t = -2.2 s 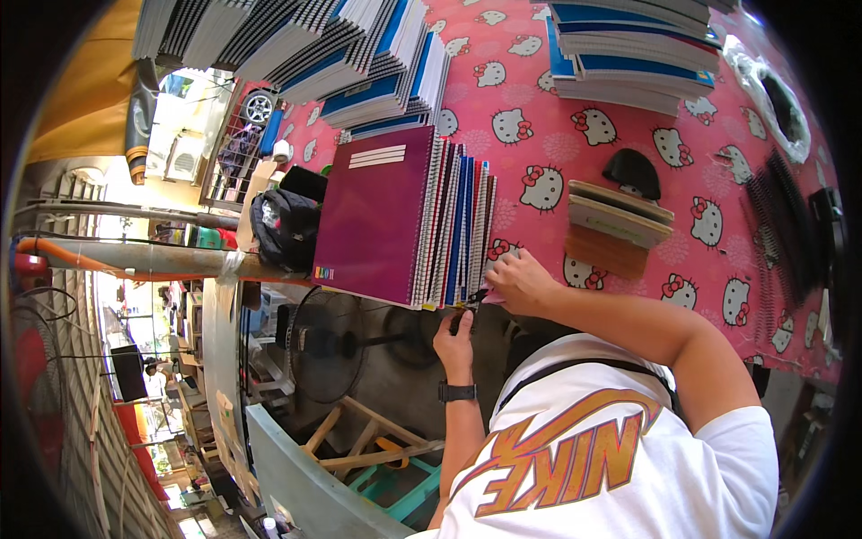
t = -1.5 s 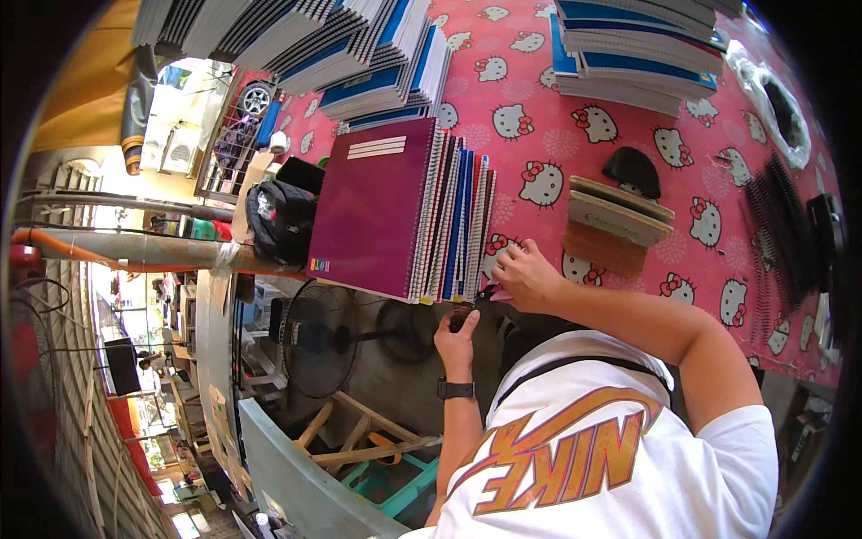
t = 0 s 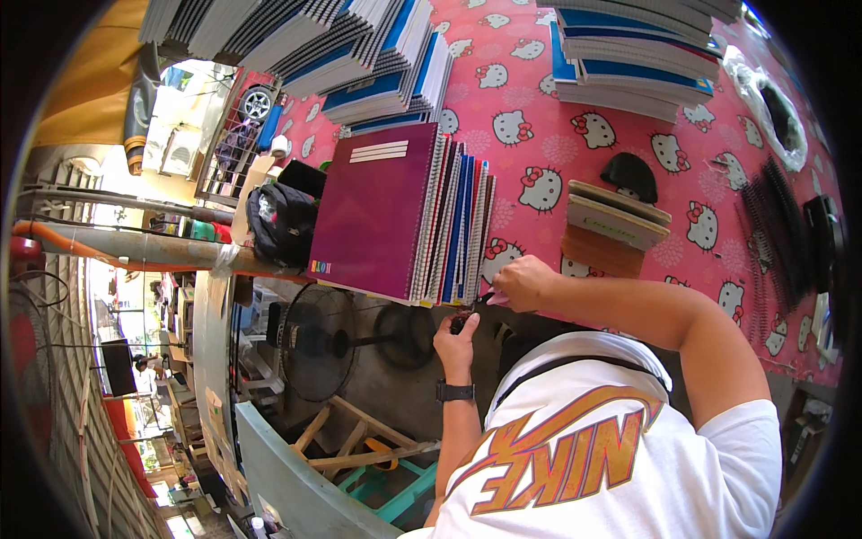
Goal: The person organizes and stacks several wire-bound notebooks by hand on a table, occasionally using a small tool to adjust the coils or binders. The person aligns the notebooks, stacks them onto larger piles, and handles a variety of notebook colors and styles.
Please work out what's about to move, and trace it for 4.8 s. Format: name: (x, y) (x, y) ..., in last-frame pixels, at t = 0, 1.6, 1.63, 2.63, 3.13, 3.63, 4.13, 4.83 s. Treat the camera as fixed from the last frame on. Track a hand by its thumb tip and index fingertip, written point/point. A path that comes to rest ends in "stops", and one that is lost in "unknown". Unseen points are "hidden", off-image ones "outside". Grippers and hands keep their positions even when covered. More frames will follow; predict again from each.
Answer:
pink-handled wire cutters: (493, 298) (556, 236) (560, 242) stops
bunch of black coil offcuts: (459, 322) (469, 334) (474, 332) hidden hidden hidden hidden hidden
left hand: (473, 313)/(466, 314) (484, 332)/(481, 324) (489, 331)/(485, 321) (633, 271)/(633, 251) (635, 258)/(629, 245) (650, 247)/(644, 230) (647, 256)/(638, 244) (374, 337)/(393, 330)
right hand: (505, 300)/(509, 290) (525, 281)/(530, 250) (519, 283)/(520, 260) unknown

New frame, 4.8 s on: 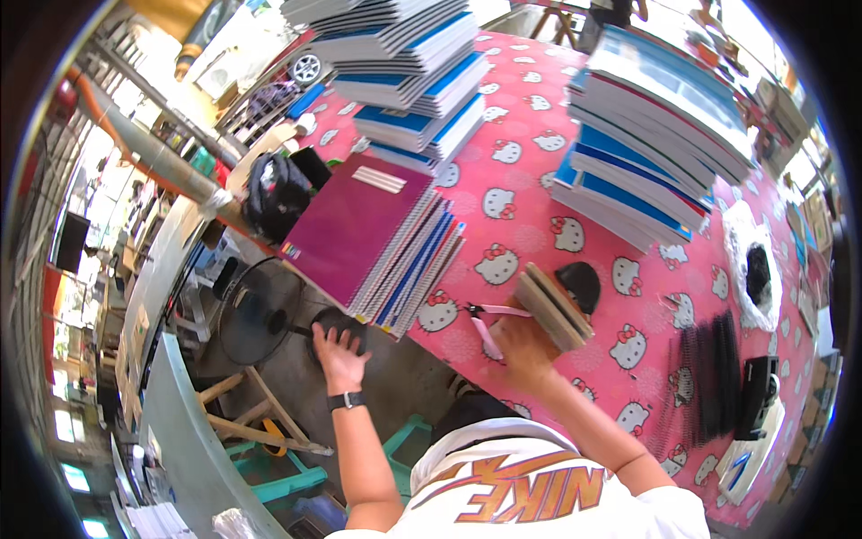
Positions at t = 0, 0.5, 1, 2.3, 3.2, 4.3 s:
pink-handled wire cutters: (488, 322) (481, 309) (445, 317) (385, 320) (390, 327) (398, 320)
left hand: (312, 326)/(330, 328) (389, 296)/(364, 233) (373, 279)/(352, 241) (365, 249)/(343, 245) (363, 248)/(344, 224) unknown
right hand: (485, 374)/(490, 336) (491, 332)/(491, 291) (448, 332)/(441, 308) (396, 336)/(382, 312) (397, 343)/(388, 319) (401, 330)/(394, 312)

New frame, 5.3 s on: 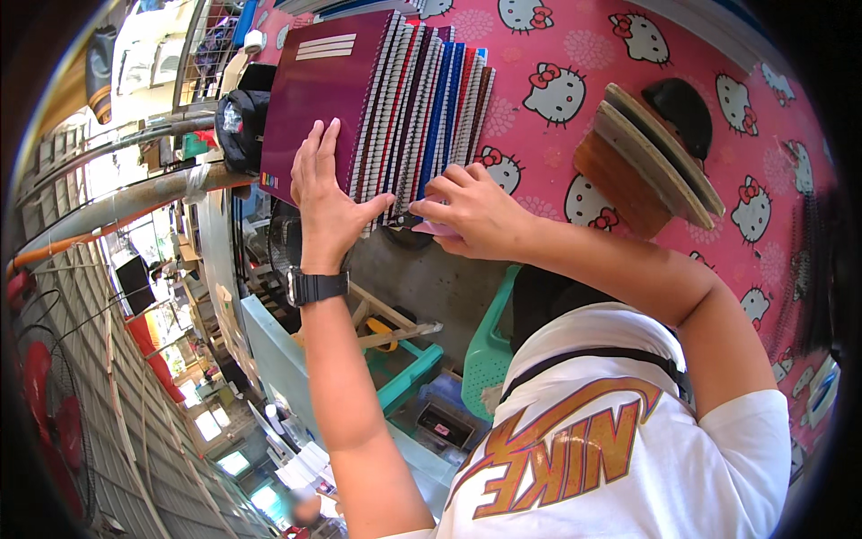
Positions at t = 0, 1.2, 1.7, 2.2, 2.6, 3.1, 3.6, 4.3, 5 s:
pink-handled wire cutters: (428, 224) (433, 223) (435, 224) (443, 228) (449, 226) (459, 230) (463, 223) (471, 207) (480, 206)
right hand: (440, 236)/(420, 211) (445, 246)/(428, 222) (446, 227)/(428, 206) (451, 235)/(440, 215) (456, 239)/(448, 217) (445, 236)/(448, 235) (470, 231)/(457, 212) (482, 214)/(467, 192) (476, 209)/(477, 210)

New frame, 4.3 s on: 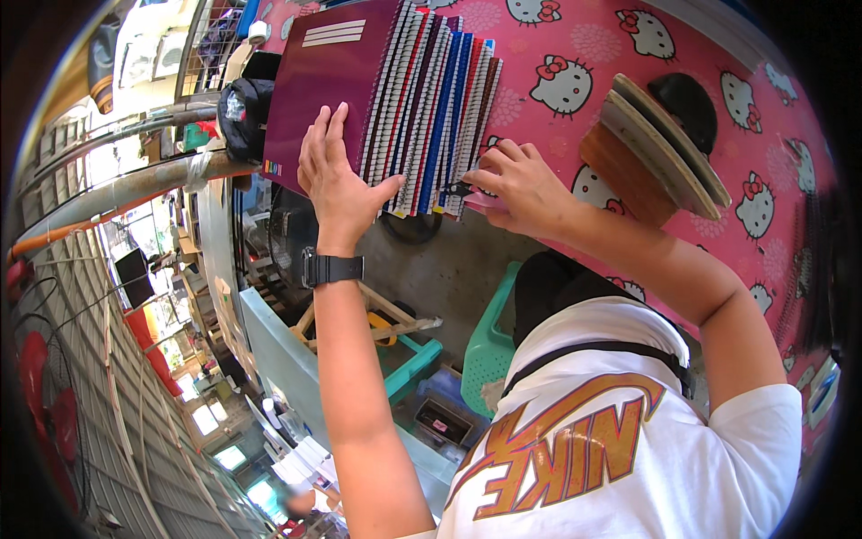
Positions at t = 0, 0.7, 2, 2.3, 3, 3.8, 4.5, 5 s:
pink-handled wire cutters: (475, 197) (484, 196) (480, 207) (476, 207) (487, 217) (487, 219) (476, 218) (564, 144)
right hand: (487, 204)/(472, 181) (481, 198)/(482, 200) (498, 219)/(475, 193) (493, 217)/(472, 194) (499, 222)/(487, 203) (497, 226)/(494, 208) (487, 230)/(488, 219) (569, 152)/(574, 132)

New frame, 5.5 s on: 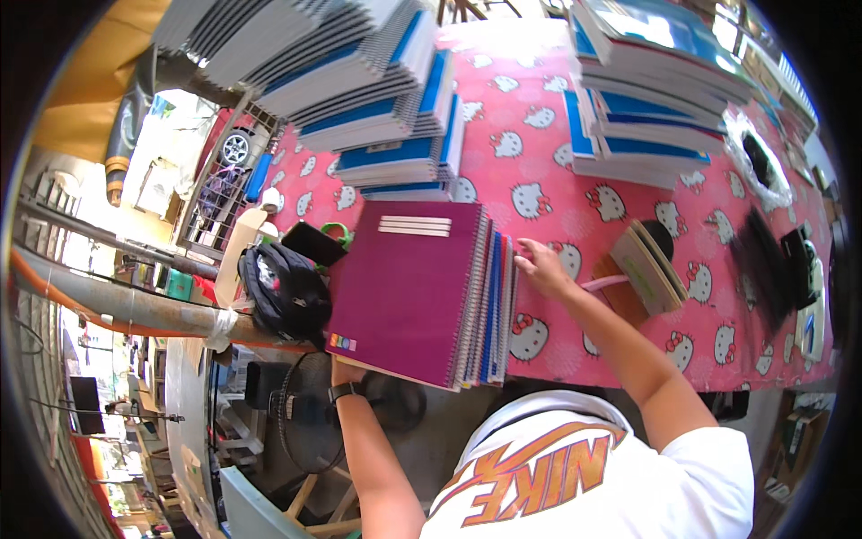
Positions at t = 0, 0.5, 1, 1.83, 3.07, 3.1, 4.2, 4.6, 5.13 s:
stack of spiral notebooks with purple top cover: (418, 294) (453, 295) (455, 309) (426, 293) (413, 269) (411, 268) (419, 272) stops
pink-handled wire cutters: (599, 283) (599, 283) (599, 283) (599, 283) (599, 283) (599, 283) (515, 352) (479, 368) (460, 361)
left hand: (329, 328)/(352, 314) (369, 343)/(404, 329) (391, 394)/(403, 367) (372, 346)/(403, 332) (325, 261)/(353, 260) (325, 260)/(353, 259) (440, 359)/(418, 377) (435, 365)/(409, 385) (427, 374)/(418, 372)
right hand: (516, 262)/(520, 240) (505, 252)/(497, 249) (509, 190)/(496, 196) (490, 246)/(482, 247) (450, 336)/(479, 293) (446, 336)/(477, 293) (515, 364)/(500, 356) (487, 383)/(486, 363) (470, 366)/(474, 345)

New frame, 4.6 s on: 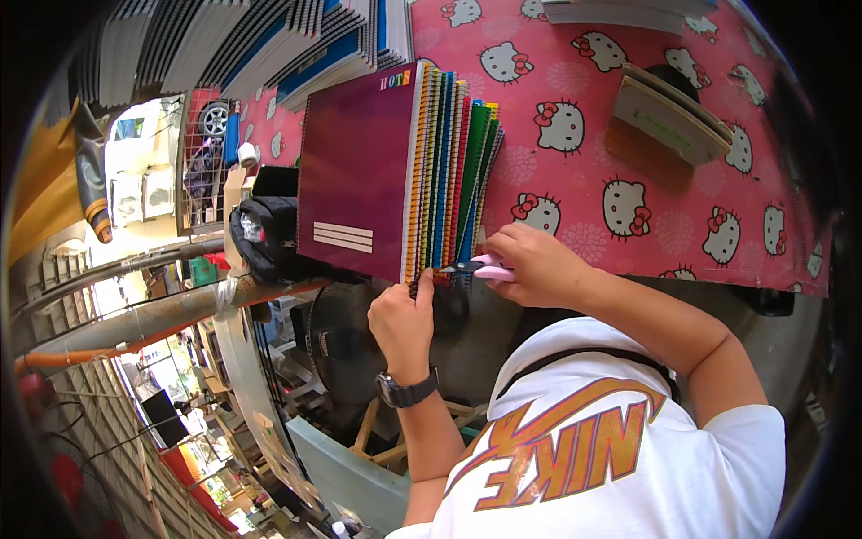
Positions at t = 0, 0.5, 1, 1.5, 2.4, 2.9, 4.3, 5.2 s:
pink-handled wire cutters: (481, 268) (454, 263) (452, 262) (465, 254) (456, 261) (466, 249) (464, 252) (474, 247)
bunch of black coil offcuts: hidden (408, 298) (410, 295) (412, 297) (414, 296) (414, 295) (421, 292) (432, 290)
left hand: (432, 273)/(410, 299) (422, 285)/(413, 284) (423, 284)/(415, 285) (425, 283)/(414, 283) (426, 283)/(415, 283) (429, 280)/(422, 280) (433, 281)/(428, 276) (446, 277)/(437, 276)
right hand: (495, 284)/(490, 260) (470, 268)/(468, 242) (461, 269)/(471, 245) (480, 258)/(476, 231) (467, 268)/(473, 243) (475, 256)/(480, 227) (473, 258)/(478, 230) (481, 256)/(487, 227)

